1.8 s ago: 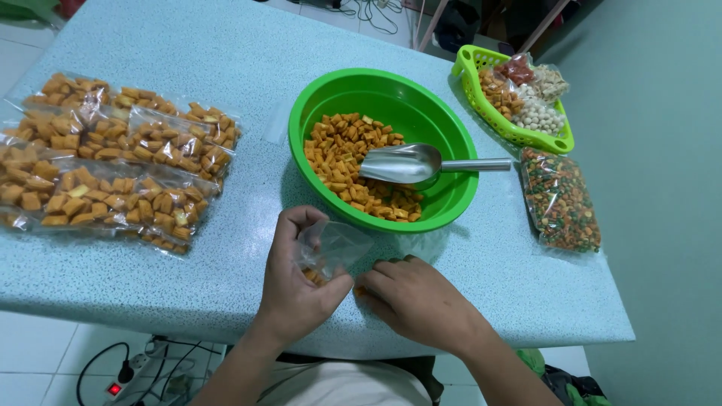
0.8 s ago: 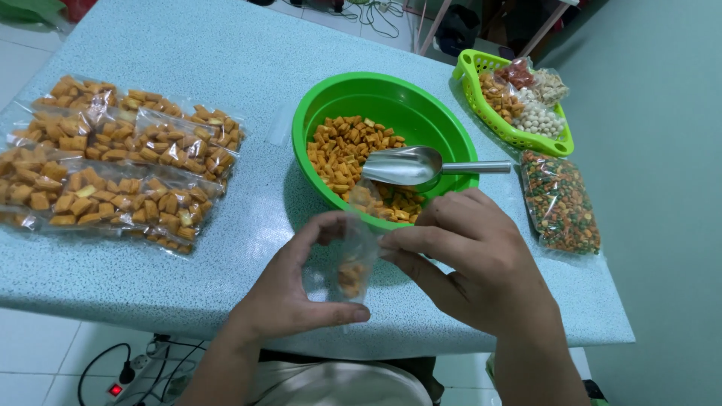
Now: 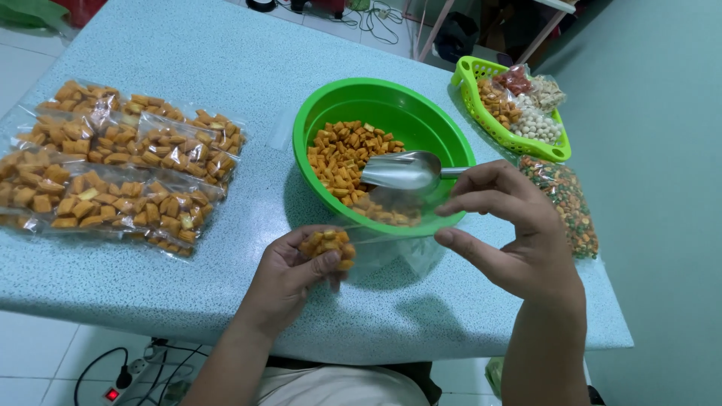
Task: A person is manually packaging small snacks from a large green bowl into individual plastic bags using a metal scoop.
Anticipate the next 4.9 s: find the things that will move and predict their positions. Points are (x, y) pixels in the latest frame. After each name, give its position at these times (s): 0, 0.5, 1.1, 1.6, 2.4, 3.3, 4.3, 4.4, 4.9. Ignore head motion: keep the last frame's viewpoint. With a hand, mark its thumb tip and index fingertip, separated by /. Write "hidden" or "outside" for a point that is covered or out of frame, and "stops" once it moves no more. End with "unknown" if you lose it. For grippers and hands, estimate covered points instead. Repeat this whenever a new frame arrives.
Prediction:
clear plastic snack bag: (355, 237) (336, 225) (319, 209) (328, 219) (318, 213) (320, 215) stops
metal scoop: (408, 171) (408, 171) (407, 168) (402, 182) (429, 168) (451, 147) (463, 131) (445, 144) (405, 175)
left hand: (337, 259)/(338, 235) (294, 231)/(313, 219) (266, 220)/(291, 212) (280, 227)/(304, 222) (269, 222)/(290, 216) stops
right hand: (437, 237)/(441, 213) (428, 237)/(422, 194) (437, 166)/(437, 150) (427, 168)/(421, 157) (464, 161)/(464, 149) (508, 141)/(514, 115) (511, 129)/(522, 101) (482, 138)/(487, 118) (430, 161)/(430, 155)

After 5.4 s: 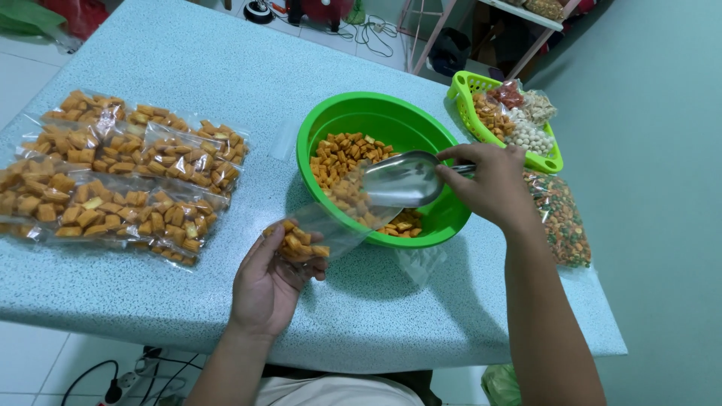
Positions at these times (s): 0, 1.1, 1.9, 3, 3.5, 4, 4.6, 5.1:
clear plastic snack bag: (324, 228) (324, 229) (324, 228) (326, 229) (311, 205) (309, 217) (311, 223) (308, 217)
metal scoop: (408, 179) (401, 192) (424, 174) (452, 169) (413, 173) (402, 186) stops
left hand: (277, 232)/(297, 227) (277, 233)/(296, 226) (279, 231)/(295, 225) (280, 232)/(296, 226) (288, 243)/(294, 217) (287, 246)/(290, 209) (282, 235)/(286, 207) (295, 241)/(291, 209)
right hand: (433, 172)/(436, 157) (429, 179)/(427, 166) (460, 163)/(455, 160) (499, 166)/(519, 147) (449, 167)/(450, 157) (431, 176)/(432, 167) stops

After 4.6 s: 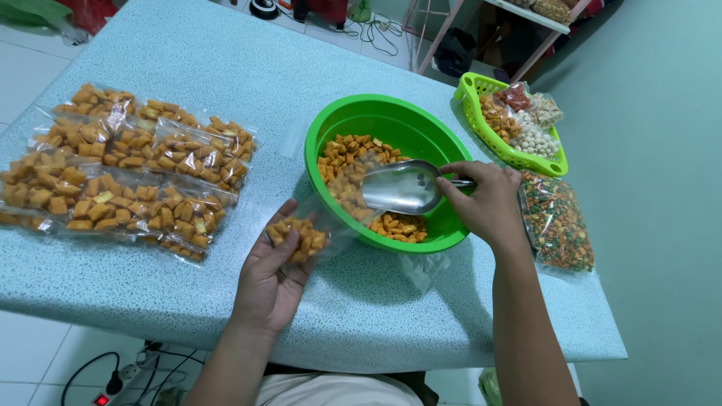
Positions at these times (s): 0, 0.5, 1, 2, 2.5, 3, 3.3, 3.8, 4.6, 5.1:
clear plastic snack bag: (318, 222) (316, 216) (311, 216) (318, 242) (313, 235) (314, 232) (314, 233) (316, 235) (301, 220) (307, 234)
metal scoop: (407, 187) (405, 186) (404, 185) (394, 188) (402, 184) (458, 162) (457, 178) (458, 188) (427, 193) (400, 188)
left hand: (290, 234)/(294, 206) (303, 240)/(299, 208) (266, 220)/(292, 204) (285, 240)/(292, 220) (282, 238)/(287, 218) (279, 237)/(286, 218) (278, 237)/(285, 220) (281, 238)/(287, 220) (290, 255)/(273, 211) (284, 242)/(280, 216)
right hand: (436, 180)/(439, 170) (437, 179)/(438, 169) (435, 178)/(437, 170) (427, 180)/(426, 168) (436, 176)/(432, 169) (505, 157)/(504, 147) (507, 171)/(508, 155) (505, 182)/(523, 168) (461, 189)/(464, 177) (427, 178)/(432, 171)

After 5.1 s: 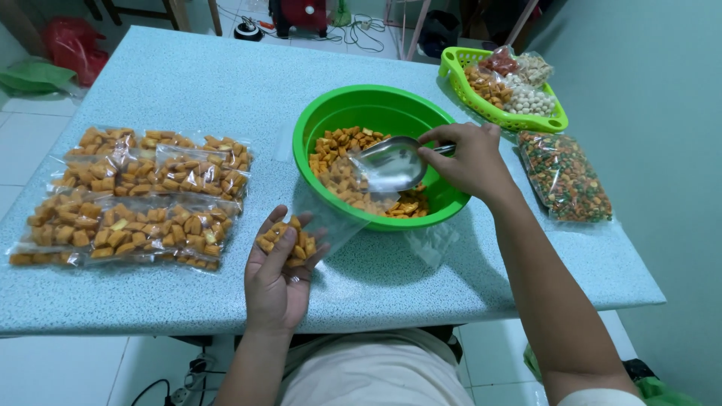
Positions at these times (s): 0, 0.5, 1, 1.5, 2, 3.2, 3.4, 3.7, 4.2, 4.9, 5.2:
clear plastic snack bag: (310, 223) (314, 220) (312, 221) (315, 219) (314, 221) (360, 234) (390, 235) (391, 236) (365, 244) (374, 258) (380, 250)
metal scoop: (394, 165) (424, 148) (429, 146) (452, 143) (432, 152) (410, 165) stops
left hand: (289, 234)/(282, 211) (294, 234)/(282, 211) (295, 234)/(282, 211) (299, 235)/(285, 210) (300, 237)/(289, 211) (353, 266)/(337, 214) (377, 277)/(370, 246) (380, 273)/(373, 247) (374, 270)/(372, 240) (370, 267)/(372, 259) (387, 287)/(373, 252)
right hand: (418, 149)/(422, 142) (457, 139)/(457, 127) (465, 132)/(460, 128) (493, 126)/(489, 121) (478, 141)/(484, 118) (388, 240)/(385, 236) (419, 228)/(409, 227) (425, 251)/(407, 210) (411, 273)/(410, 236) (396, 290)/(393, 250) (393, 296)/(394, 255)

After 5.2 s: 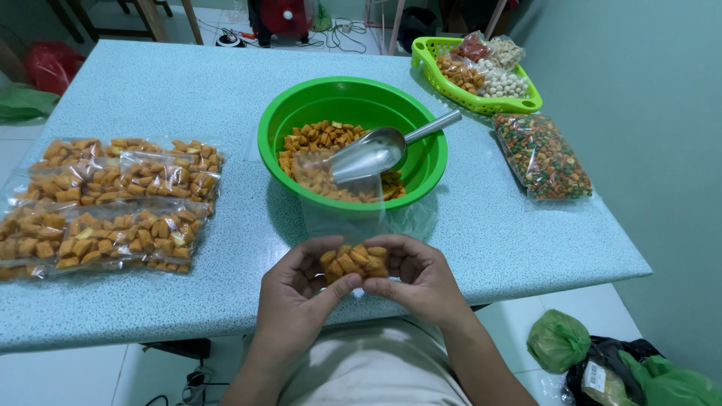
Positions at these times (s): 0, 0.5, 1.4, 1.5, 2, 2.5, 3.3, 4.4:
clear plastic snack bag: (350, 241) (357, 246) (356, 254) (356, 259) (353, 266) (355, 249) (328, 228) (318, 248)
left hand: (357, 278)/(343, 245) (354, 273)/(349, 245) (337, 265)/(347, 254) (335, 263)/(350, 258) (335, 259)/(327, 221) (351, 267)/(331, 221) (333, 254)/(318, 224) (287, 252)/(288, 234)
right hand: (365, 287)/(365, 246) (375, 270)/(370, 252) (379, 266)/(376, 248) (380, 265)/(374, 233) (394, 240)/(375, 244) (367, 265)/(366, 232) (363, 238)/(331, 219) (332, 258)/(322, 237)

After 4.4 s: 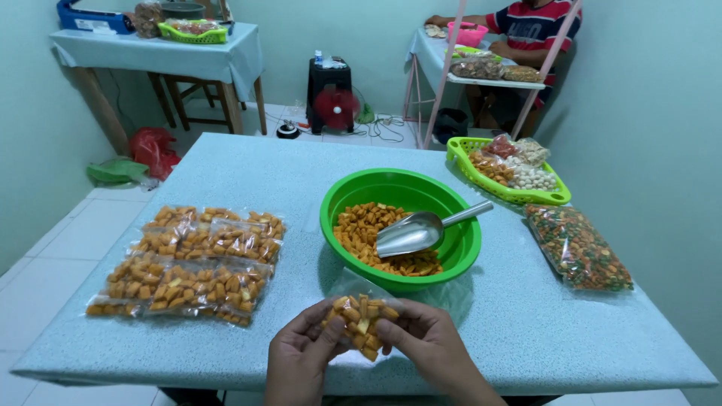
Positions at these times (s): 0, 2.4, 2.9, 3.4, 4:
clear plastic snack bag: (363, 318) (238, 287) stops
right hand: (379, 327)/(370, 307) (332, 359)/(349, 367) (330, 311)/(327, 309) (461, 282)/(458, 281) (475, 294)/(472, 294)

